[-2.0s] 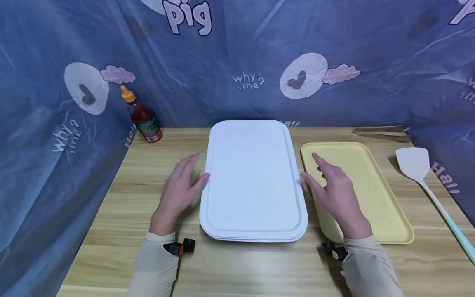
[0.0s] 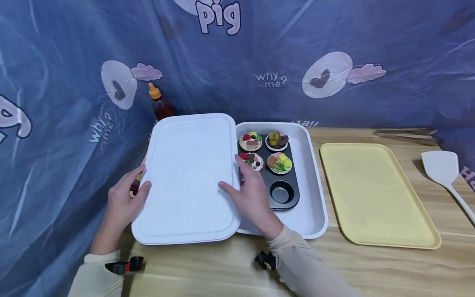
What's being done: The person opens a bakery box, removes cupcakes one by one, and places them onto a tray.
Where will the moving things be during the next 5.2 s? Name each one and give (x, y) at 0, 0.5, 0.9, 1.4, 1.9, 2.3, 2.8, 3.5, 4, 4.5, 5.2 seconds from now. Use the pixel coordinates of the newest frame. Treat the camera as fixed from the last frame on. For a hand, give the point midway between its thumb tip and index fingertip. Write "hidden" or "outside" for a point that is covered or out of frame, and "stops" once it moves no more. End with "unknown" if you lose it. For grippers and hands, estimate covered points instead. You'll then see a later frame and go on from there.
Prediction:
white rectangular box lid: (190, 175) (171, 180) (174, 183) (180, 187) stops
left hand: (148, 176) (136, 179) (143, 184) (153, 185) (158, 187) (154, 180) (192, 173) (234, 182) stops
right hand: (233, 169) (204, 179) (195, 183) (199, 188) (201, 190) (195, 193) (213, 163) (248, 132) (252, 132) stops

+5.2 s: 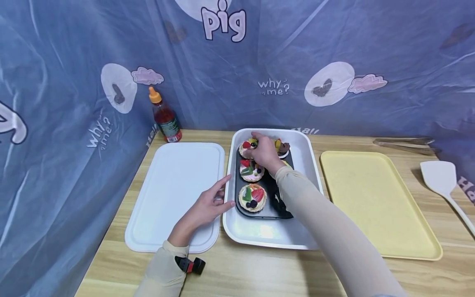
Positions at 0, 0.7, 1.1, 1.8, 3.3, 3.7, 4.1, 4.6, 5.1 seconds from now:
cream cupcake with strawberry and mixed fruit: (250, 148) (250, 148) (250, 149) (251, 147) (306, 127) (329, 131) (337, 141) (342, 150) (345, 156)
right hand: (252, 142) (253, 144) (253, 145) (255, 143) (313, 121) (335, 126) (343, 135) (348, 146) (351, 152)

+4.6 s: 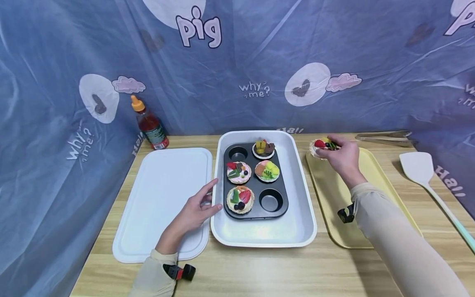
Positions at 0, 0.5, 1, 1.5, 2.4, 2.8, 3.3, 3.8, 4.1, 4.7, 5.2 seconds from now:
right hand: (329, 143) (333, 149) (332, 150) (333, 150) (334, 148) (335, 142) (325, 131) (303, 126) (289, 127) (275, 133) (269, 140)

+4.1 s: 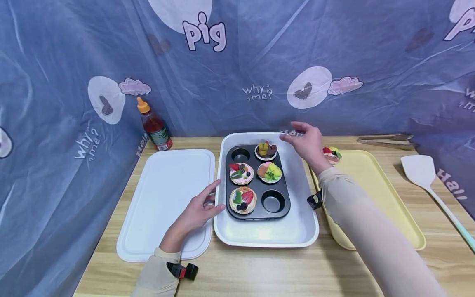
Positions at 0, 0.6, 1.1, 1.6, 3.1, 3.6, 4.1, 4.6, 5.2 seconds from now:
right hand: (292, 129) (277, 135) (272, 142) (268, 145) (266, 147) stops

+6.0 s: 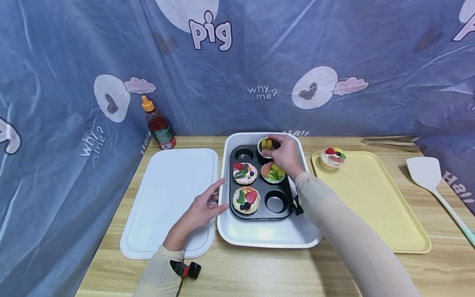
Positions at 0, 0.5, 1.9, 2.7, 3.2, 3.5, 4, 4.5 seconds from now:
chocolate cupcake with yellow topping: (269, 147) (270, 145) (283, 138) (308, 136) (326, 137) (337, 139) (354, 141) (364, 145)
right hand: (270, 144) (271, 141) (285, 134) (312, 131) (330, 132) (342, 132) (360, 133) (370, 137)

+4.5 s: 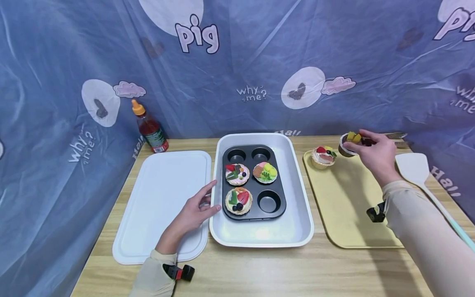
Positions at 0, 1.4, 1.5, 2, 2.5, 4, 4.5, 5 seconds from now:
chocolate cupcake with yellow topping: (353, 144) (354, 153) (354, 153) (352, 155) (352, 155) (351, 160) stops
right hand: (359, 135) (360, 146) (360, 146) (357, 147) (358, 147) (344, 128) (301, 134) (265, 145)

